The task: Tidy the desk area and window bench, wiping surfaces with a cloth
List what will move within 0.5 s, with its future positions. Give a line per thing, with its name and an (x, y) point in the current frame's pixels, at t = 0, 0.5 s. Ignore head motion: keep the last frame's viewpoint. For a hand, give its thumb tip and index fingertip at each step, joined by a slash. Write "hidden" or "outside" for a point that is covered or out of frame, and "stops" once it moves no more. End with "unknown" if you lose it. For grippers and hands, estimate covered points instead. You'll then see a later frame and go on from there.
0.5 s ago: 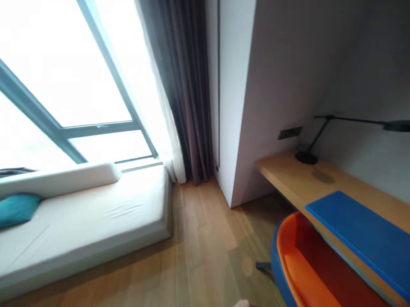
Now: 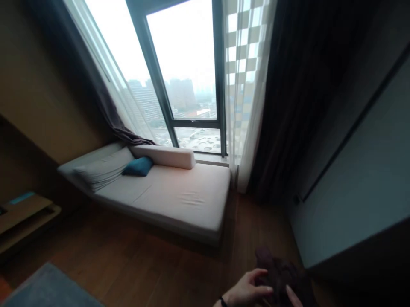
dark maroon cloth: (279, 277) (247, 186)
left hand: (269, 292)/(268, 276) (235, 186)/(236, 191)

